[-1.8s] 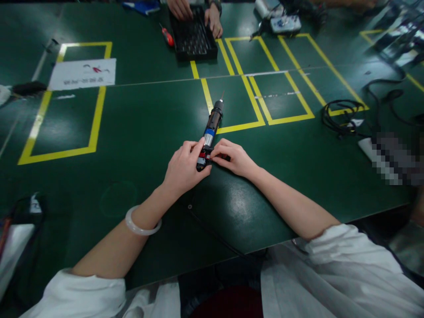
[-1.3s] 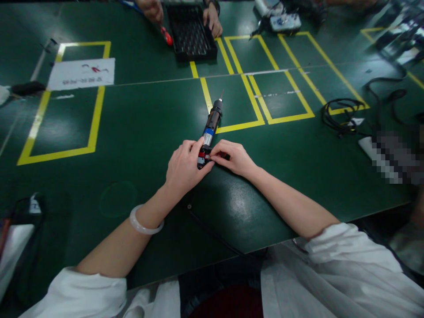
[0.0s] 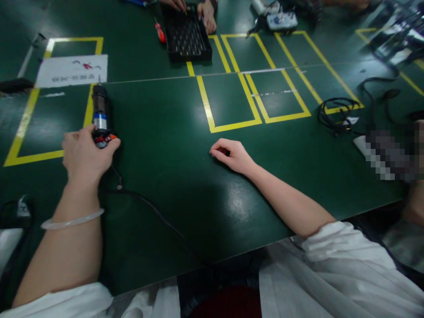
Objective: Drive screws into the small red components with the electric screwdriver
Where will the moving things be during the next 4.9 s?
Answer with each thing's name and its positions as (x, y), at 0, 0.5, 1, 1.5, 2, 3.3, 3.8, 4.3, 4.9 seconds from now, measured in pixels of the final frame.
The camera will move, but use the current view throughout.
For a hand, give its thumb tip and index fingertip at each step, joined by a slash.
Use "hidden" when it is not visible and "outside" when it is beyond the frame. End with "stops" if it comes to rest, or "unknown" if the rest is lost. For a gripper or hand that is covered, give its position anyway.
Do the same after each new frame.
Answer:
black electric screwdriver with blue label: (100, 117) (67, 119) (68, 119) (68, 119) (68, 119) (68, 119) (68, 119) (70, 118) (81, 118)
small red switch component: (110, 138) (85, 137) (83, 138) (154, 134) (207, 157) (207, 155) (207, 155) (209, 151) (208, 151)
left hand: (122, 140)/(96, 126) (100, 139)/(69, 128) (96, 138)/(81, 138) (151, 137)/(155, 132) (204, 151)/(211, 146) (209, 161)/(203, 155) (139, 135)/(122, 118) (106, 143)/(72, 136) (120, 141)/(83, 136)
right hand: (212, 152)/(213, 156) (211, 153)/(213, 156) (211, 153)/(212, 157) (211, 153)/(212, 156) (208, 162)/(208, 158) (209, 160)/(209, 155) (210, 159)/(210, 153) (210, 155)/(210, 150) (210, 155)/(211, 150)

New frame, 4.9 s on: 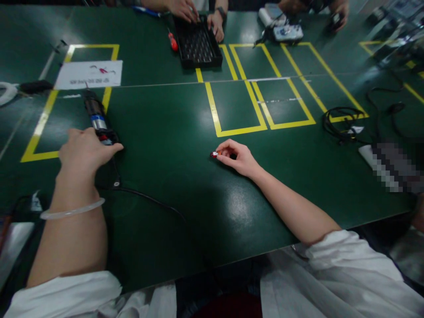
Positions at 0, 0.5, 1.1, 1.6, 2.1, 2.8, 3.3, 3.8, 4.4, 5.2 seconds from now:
black electric screwdriver with blue label: (98, 119) (140, 119) (213, 137) (213, 137) (215, 138) (207, 134) (143, 127) (74, 119) (69, 116) (69, 116)
small red switch component: (215, 155) (215, 153) (214, 158) (214, 159) (215, 159) (202, 155) (146, 148) (85, 140) (88, 117) (213, 161)
left hand: (130, 142)/(97, 136) (162, 146)/(142, 132) (210, 166)/(208, 143) (211, 166)/(207, 143) (217, 165)/(207, 142) (204, 158)/(197, 136) unknown

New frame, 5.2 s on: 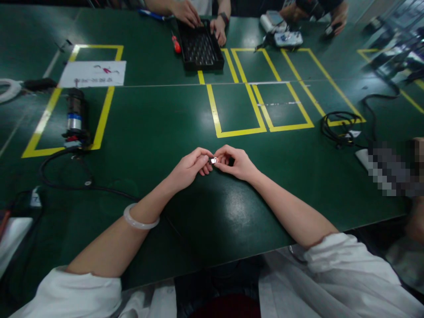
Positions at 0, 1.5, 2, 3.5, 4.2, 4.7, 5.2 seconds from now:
black electric screwdriver with blue label: (74, 118) (74, 118) (74, 118) (75, 118) (184, 129) (205, 139) (206, 138)
left hand: (210, 156)/(213, 159) (215, 168)/(210, 159) (214, 164)/(208, 161) (110, 138)/(85, 132) (192, 155)/(182, 133) (209, 166)/(204, 143) (213, 166)/(204, 142)

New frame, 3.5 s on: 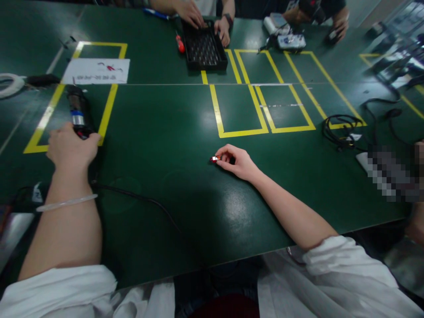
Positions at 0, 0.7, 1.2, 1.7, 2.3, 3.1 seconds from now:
black electric screwdriver with blue label: (78, 115) (188, 128) (211, 139) (211, 138) (184, 126) (83, 115)
small red switch component: (215, 159) (214, 158) (213, 162) (213, 162) (183, 148) (90, 136)
left hand: (113, 136)/(88, 129) (194, 155)/(184, 132) (211, 166)/(207, 143) (215, 166)/(207, 142) (187, 149)/(180, 129) (103, 134)/(82, 119)

